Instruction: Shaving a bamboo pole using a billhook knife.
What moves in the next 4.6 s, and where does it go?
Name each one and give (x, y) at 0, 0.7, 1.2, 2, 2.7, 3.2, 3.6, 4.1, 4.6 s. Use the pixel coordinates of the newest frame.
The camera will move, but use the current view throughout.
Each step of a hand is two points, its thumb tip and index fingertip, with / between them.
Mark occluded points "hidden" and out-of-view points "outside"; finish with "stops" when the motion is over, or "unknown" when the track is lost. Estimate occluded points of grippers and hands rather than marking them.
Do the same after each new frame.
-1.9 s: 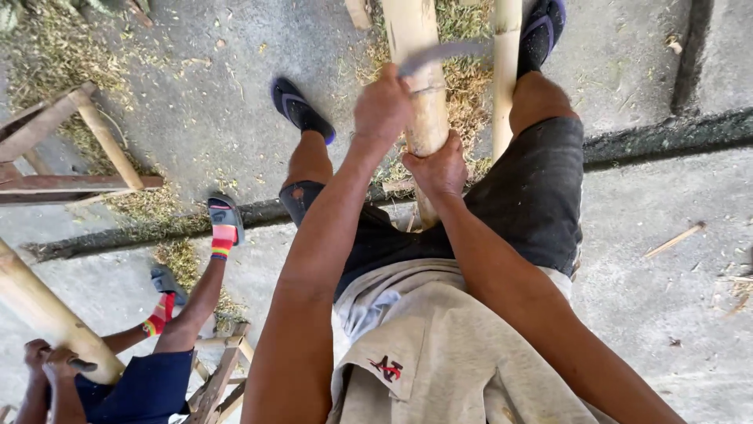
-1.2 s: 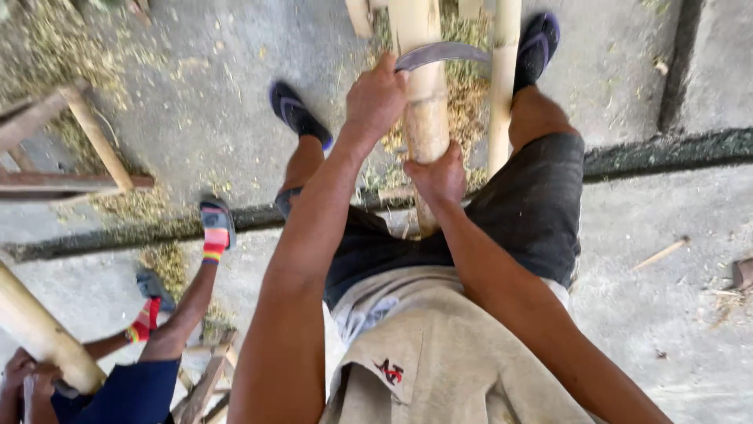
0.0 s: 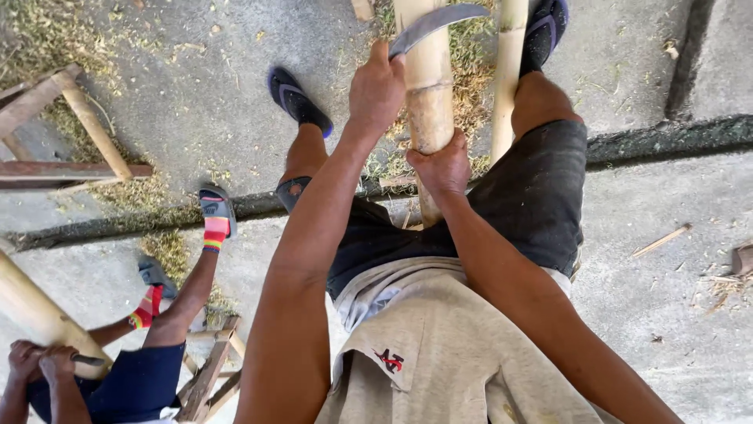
curved billhook knife: (428, 22) (431, 33) (437, 61) (427, 35) (418, 47) (419, 49) (426, 41) (440, 72) (430, 82)
thick bamboo pole: (428, 78) (426, 77) (422, 81) (425, 78) (423, 86) (421, 90) (422, 88) (424, 94) (417, 77)
left hand: (408, 70)/(401, 67) (408, 72)/(400, 69) (407, 83)/(399, 77) (407, 68)/(398, 66) (401, 85)/(391, 85) (395, 77)/(390, 77) (407, 74)/(399, 64) (411, 77)/(404, 74) (400, 98)/(391, 98)

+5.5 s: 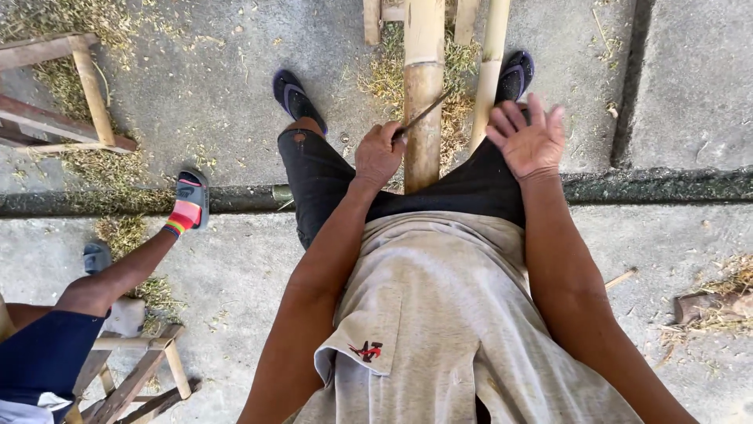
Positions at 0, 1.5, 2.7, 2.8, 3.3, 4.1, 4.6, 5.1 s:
curved billhook knife: (421, 114) (418, 81) (426, 87) (428, 94) (428, 111) (432, 105) (434, 119) (433, 100)
thick bamboo pole: (424, 77) (428, 51) (432, 62) (430, 62) (433, 63) (437, 57) (433, 64) (432, 74)
left hand: (400, 138)/(397, 125) (382, 72)/(380, 74) (401, 74)/(393, 71) (405, 79)/(395, 79) (402, 80)/(396, 80) (397, 64)/(391, 62) (401, 70)/(395, 72) (397, 81)/(394, 78)
right hand: (563, 109)/(528, 96) (405, 141)/(438, 135) (405, 142)/(437, 133) (405, 142)/(441, 131) (408, 141)/(441, 133) (410, 135)/(441, 127) (408, 142)/(449, 136) (407, 148)/(444, 139)

